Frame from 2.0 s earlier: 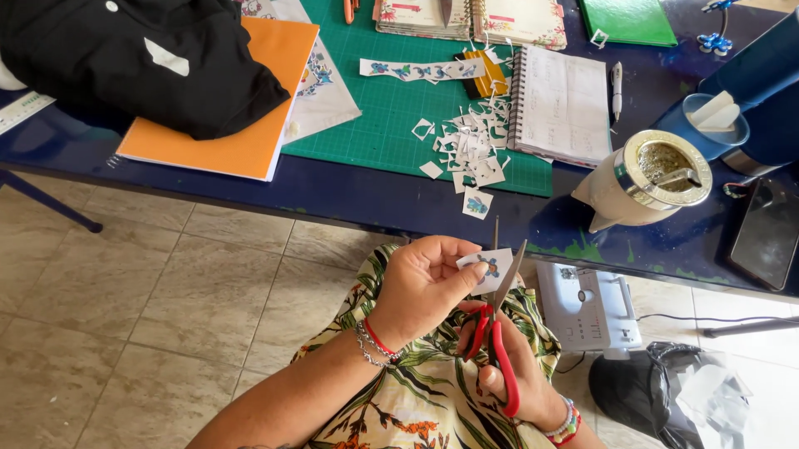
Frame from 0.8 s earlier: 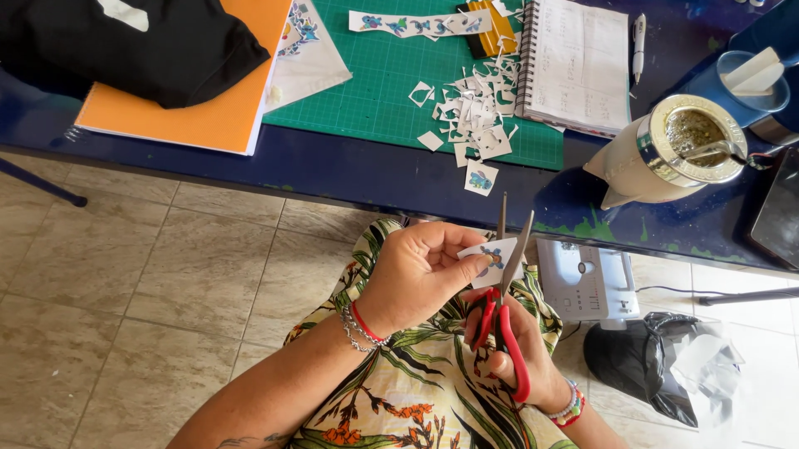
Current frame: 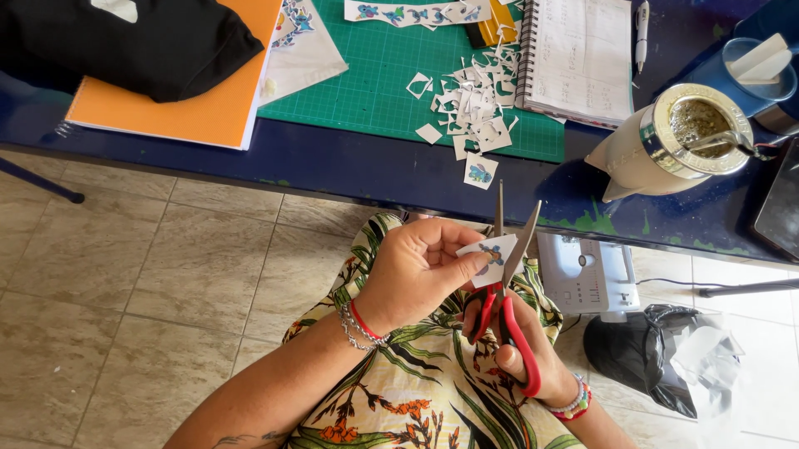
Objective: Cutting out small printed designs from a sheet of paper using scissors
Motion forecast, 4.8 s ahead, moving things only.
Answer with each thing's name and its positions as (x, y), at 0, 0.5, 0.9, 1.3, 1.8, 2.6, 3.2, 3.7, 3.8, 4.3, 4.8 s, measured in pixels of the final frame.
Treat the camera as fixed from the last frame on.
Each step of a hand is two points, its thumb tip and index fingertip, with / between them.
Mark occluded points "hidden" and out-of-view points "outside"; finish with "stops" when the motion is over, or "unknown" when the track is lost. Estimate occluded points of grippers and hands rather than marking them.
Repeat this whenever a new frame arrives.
left hand: (486, 260)/(483, 246) (487, 262)/(486, 240) (483, 255)/(480, 237) (483, 256)/(480, 242) (485, 256)/(483, 239) (494, 263)/(489, 251) (495, 269)/(494, 239) (483, 255)/(478, 225) (481, 252)/(475, 220) (485, 259)/(479, 223) (484, 252)/(469, 210)
right hand: (506, 353)/(463, 290) (505, 355)/(467, 295) (499, 358)/(462, 303) (498, 351)/(462, 294) (498, 351)/(465, 297) (503, 347)/(477, 311) (503, 347)/(480, 321) (503, 351)/(472, 298) (503, 351)/(472, 299) (508, 357)/(471, 293) (504, 365)/(469, 309)

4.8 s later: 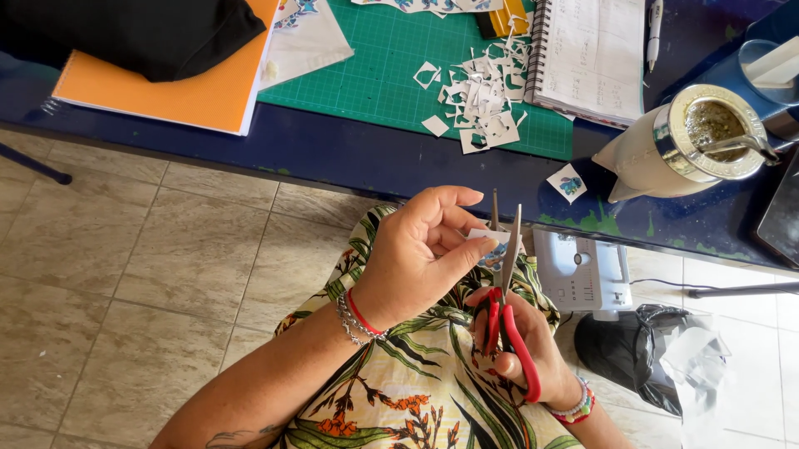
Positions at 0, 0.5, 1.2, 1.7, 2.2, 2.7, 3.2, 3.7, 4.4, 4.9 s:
red-handled scissors: (502, 298) (508, 293) (520, 283) (521, 281) (516, 286) (512, 289) (505, 295) (504, 292) (496, 294) (517, 285)
small paper with blue cartoon print: (494, 248) (498, 253) (507, 257) (510, 255) (504, 250) (502, 239) (499, 236) (503, 242) (502, 248) (509, 254)
left hand: (489, 248)/(476, 205) (490, 257)/(482, 224) (499, 266)/(487, 236) (498, 263)/(488, 236) (491, 250)/(479, 223) (493, 251)/(481, 216) (486, 239)/(471, 205) (495, 249)/(490, 233) (494, 254)/(492, 237) (500, 268)/(498, 253)
right hand: (506, 363)/(470, 304) (511, 358)/(471, 296) (517, 349)/(485, 310) (514, 346)/(484, 306) (511, 346)/(479, 293) (505, 353)/(477, 295) (499, 359)/(471, 300) (503, 358)/(467, 291) (499, 358)/(464, 293) (509, 351)/(485, 307)

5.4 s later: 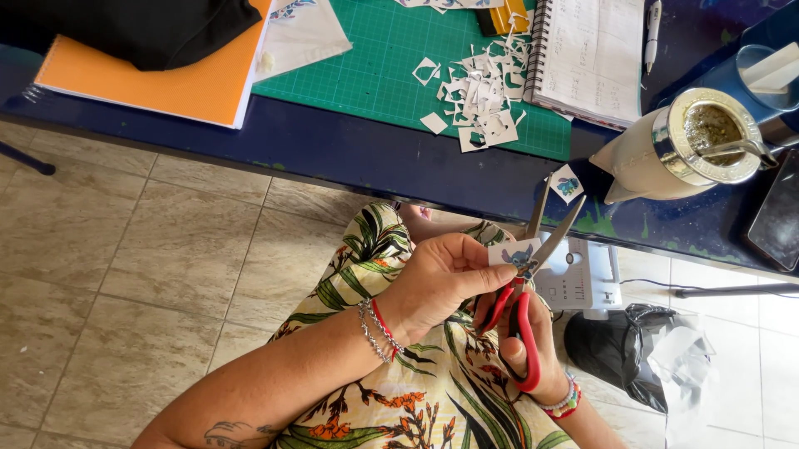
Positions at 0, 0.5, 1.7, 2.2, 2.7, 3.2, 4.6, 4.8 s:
red-handled scissors: (522, 282) (521, 280) (513, 284) (513, 285) (506, 288) (504, 292) (517, 287) (515, 288)
small paper with blue cartoon print: (514, 256) (514, 253) (502, 241) (504, 235) (506, 238) (508, 241) (513, 247) (513, 248)
left hand: (511, 272)/(491, 273) (507, 265)/(494, 267) (508, 258)/(488, 277) (495, 245)/(490, 252) (496, 246)/(488, 242) (491, 244)/(496, 227) (500, 261)/(495, 250) (498, 256)/(495, 245)
right hand: (512, 346)/(487, 314) (512, 345)/(487, 311) (498, 348)/(482, 319) (506, 349)/(476, 289) (504, 354)/(470, 289) (500, 355)/(468, 294) (510, 351)/(479, 294) (510, 354)/(479, 296)

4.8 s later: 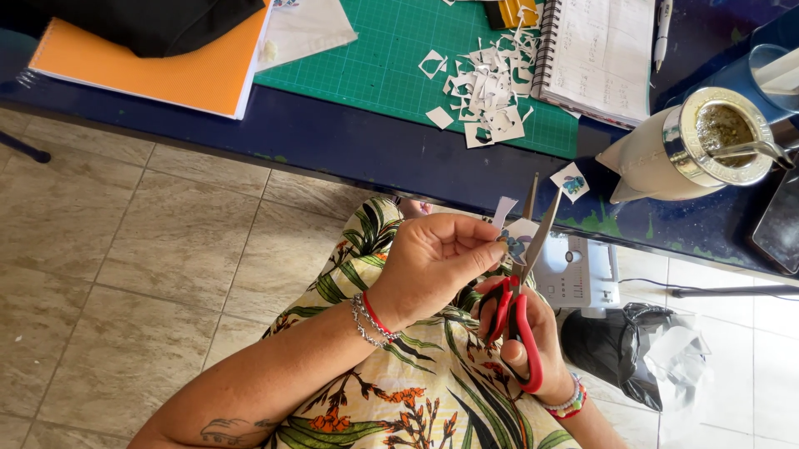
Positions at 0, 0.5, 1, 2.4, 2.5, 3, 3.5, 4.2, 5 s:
small paper with blue cartoon print: (517, 243) (512, 249) (514, 246) (540, 262) (537, 267) (520, 270) (501, 248) (499, 247) (497, 240)
left hand: (502, 252)/(499, 240) (499, 252)/(501, 243) (505, 249)/(504, 235) (527, 271)/(514, 248) (525, 271)/(515, 253) (510, 263)/(511, 243) (506, 263)/(500, 237) (499, 259)/(490, 234) (499, 257)/(485, 224)
right hand: (513, 350)/(481, 291) (511, 355)/(476, 287) (507, 358)/(474, 296) (507, 348)/(499, 324) (510, 352)/(496, 325) (515, 353)/(488, 299) (511, 354)/(483, 300) (511, 359)/(474, 290) (505, 359)/(471, 300)

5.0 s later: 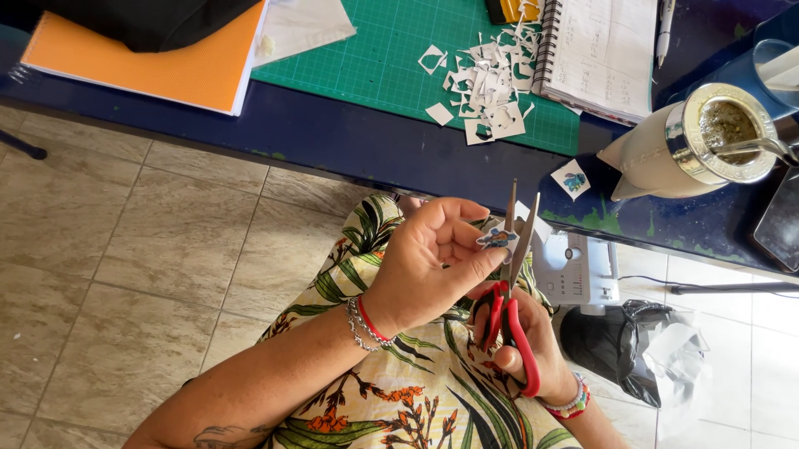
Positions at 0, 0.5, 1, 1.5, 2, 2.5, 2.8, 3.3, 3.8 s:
small paper with blue cartoon print: (498, 237) (498, 244) (497, 247) (497, 254) (501, 258) (511, 261) (512, 261) (519, 266) (522, 270)
left hand: (500, 254)/(486, 221) (498, 262)/(480, 220) (494, 256)/(478, 209) (494, 263)/(481, 216) (498, 263)/(488, 217) (506, 267)/(499, 251) (508, 268)/(500, 254) (509, 259)/(501, 259) (514, 266)/(510, 261)
right hand: (506, 357)/(471, 297) (511, 358)/(473, 294) (507, 361)/(470, 301) (509, 360)/(470, 297) (510, 360)/(472, 301) (510, 356)/(479, 307) (511, 355)/(485, 319) stops

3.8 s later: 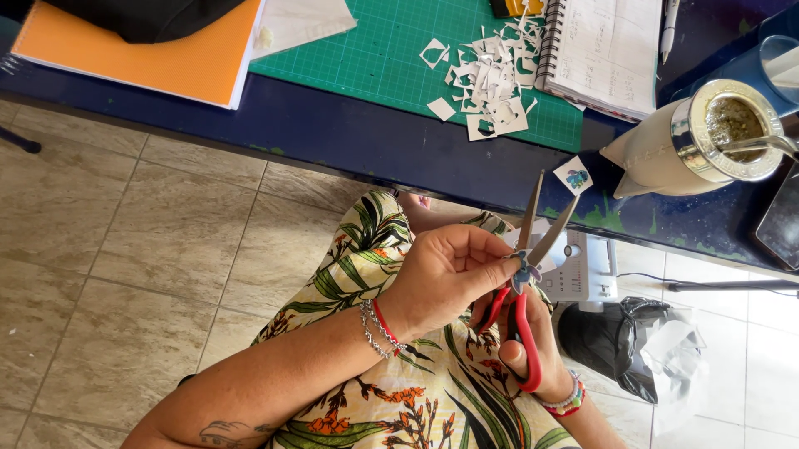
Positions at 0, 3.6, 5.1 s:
red-handled scissors: (519, 282) (624, 87) outside
small paper with blue cartoon print: (524, 269) outside hidden
paper square with teal cartoon print: (573, 176) hidden outside
left hand: (516, 265)/(512, 260) outside outside
right hand: (508, 352)/(489, 317) (592, 115)/(566, 70) (523, 6)/(492, 11)

